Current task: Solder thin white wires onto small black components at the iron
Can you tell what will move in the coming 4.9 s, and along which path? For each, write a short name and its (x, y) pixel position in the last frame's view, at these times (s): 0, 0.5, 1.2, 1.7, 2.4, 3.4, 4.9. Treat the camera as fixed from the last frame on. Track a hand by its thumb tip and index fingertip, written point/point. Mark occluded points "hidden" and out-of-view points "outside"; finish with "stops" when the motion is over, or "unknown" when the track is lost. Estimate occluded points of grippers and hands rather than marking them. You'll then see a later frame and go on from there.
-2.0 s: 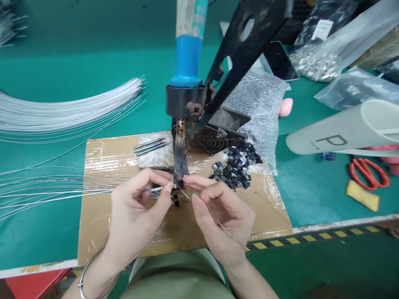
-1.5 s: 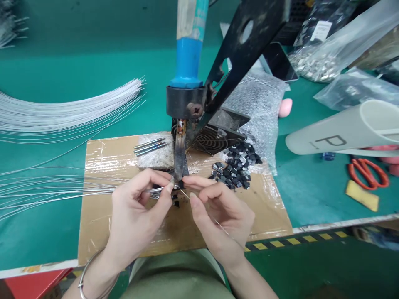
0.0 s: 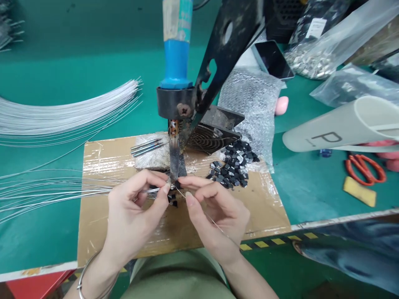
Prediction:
thin silver solder wire: (208, 217) (206, 217) (206, 216) (206, 217) (206, 218) (292, 193) (210, 227)
left hand: (168, 188)/(169, 193) (168, 188)/(168, 194) (168, 187)/(170, 193) (168, 188)/(169, 195) (168, 189)/(170, 195) (126, 179)/(131, 174) (89, 213)/(89, 221)
right hand: (187, 197)/(192, 207) (185, 197)/(188, 208) (185, 197)/(188, 207) (184, 197)/(187, 207) (183, 197)/(186, 206) (323, 187)/(273, 175) (186, 225)/(183, 224)

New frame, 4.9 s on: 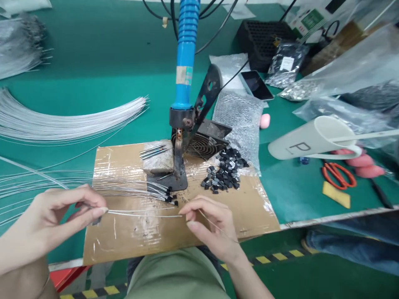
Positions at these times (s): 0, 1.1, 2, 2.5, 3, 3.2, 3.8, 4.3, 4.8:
thin silver solder wire: (209, 219) (203, 229) (215, 214) (206, 214) (204, 216) (205, 215) (203, 211) (203, 210) (203, 207)
thin white wire pair: (84, 201) (94, 206) (89, 201) (92, 200) (93, 202) (93, 202) (95, 201) (96, 200) (97, 197)
right hand: (188, 218)/(185, 218) (177, 217)/(178, 229) (201, 201)/(187, 211) (182, 206)/(176, 209) (181, 206)/(177, 212) (182, 207)/(178, 210) (180, 206)/(176, 206) (182, 206)/(176, 208) (183, 206)/(181, 210)

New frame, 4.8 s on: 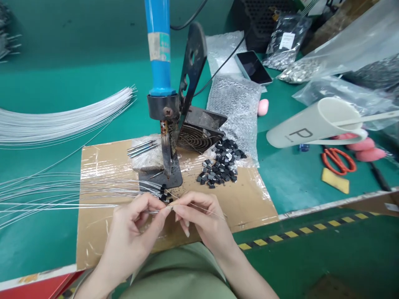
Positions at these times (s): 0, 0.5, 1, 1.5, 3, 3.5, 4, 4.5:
thin silver solder wire: (196, 206) (196, 208) (196, 207) (195, 207) (196, 204) (196, 205) (197, 208) (240, 218)
left hand: (167, 208)/(166, 219) (165, 207)/(165, 215) (164, 205)/(166, 212) (164, 206)/(166, 212) (165, 205)/(167, 211) (164, 204)/(165, 209) (163, 202)/(163, 204) (161, 199)/(161, 199)
right hand: (175, 207)/(173, 211) (176, 205)/(173, 211) (176, 202)/(172, 206) (177, 201)/(173, 207) (175, 203)/(175, 210) (176, 202)/(173, 208) (184, 201)/(177, 201) (210, 188)/(212, 188)

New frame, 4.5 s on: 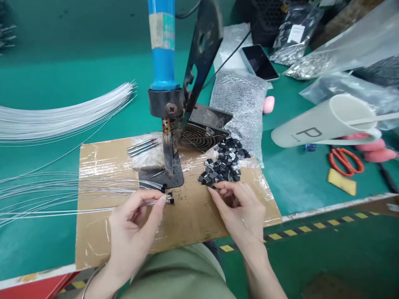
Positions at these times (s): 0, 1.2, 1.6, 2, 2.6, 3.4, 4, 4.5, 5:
thin silver solder wire: (242, 219) (209, 210) (209, 210) (209, 210) (209, 211) (209, 219) (205, 215) (205, 209) (206, 210)
thin white wire pair: (74, 212) (78, 206) (79, 205) (80, 205) (81, 203) (80, 199) (79, 195) (80, 190) (80, 190)
small black component: (211, 187) (173, 196) (174, 195) (173, 197) (172, 197) (174, 194) (172, 185) (172, 180) (172, 181)
left hand: (161, 200)/(161, 199) (166, 200)/(168, 204) (166, 199)/(168, 203) (169, 200)/(169, 204) (169, 200)/(168, 207) (166, 194)/(166, 199) (166, 186)/(163, 190) (164, 183)/(163, 187) (164, 182)/(164, 186)
right hand: (212, 188)/(213, 188) (175, 194)/(173, 192) (176, 194)/(175, 192) (175, 194)/(172, 192) (175, 196)/(172, 194) (198, 199)/(193, 197) (183, 199)/(191, 208) (183, 196)/(190, 205) (184, 196)/(190, 205)

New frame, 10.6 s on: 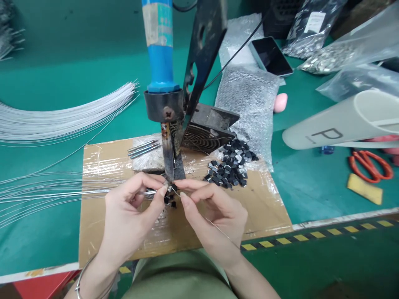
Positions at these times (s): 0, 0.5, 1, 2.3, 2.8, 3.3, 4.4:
thin silver solder wire: (204, 218) (204, 218) (204, 217) (257, 202) (271, 205) (188, 241) (201, 238)
thin white wire pair: hidden hidden hidden (65, 126) (20, 142) (58, 231) (63, 217)
left hand: (167, 189)/(166, 193) (166, 188)/(165, 194) (165, 189)/(164, 195) (89, 127)/(92, 128) (21, 137)/(18, 137) (74, 227)/(77, 242) (113, 235)/(122, 218)
right hand: (182, 198)/(187, 209) (182, 197)/(187, 208) (181, 197)/(185, 209) (239, 179)/(243, 189) (261, 181)/(254, 187) (160, 253)/(165, 247) (172, 231)/(177, 242)

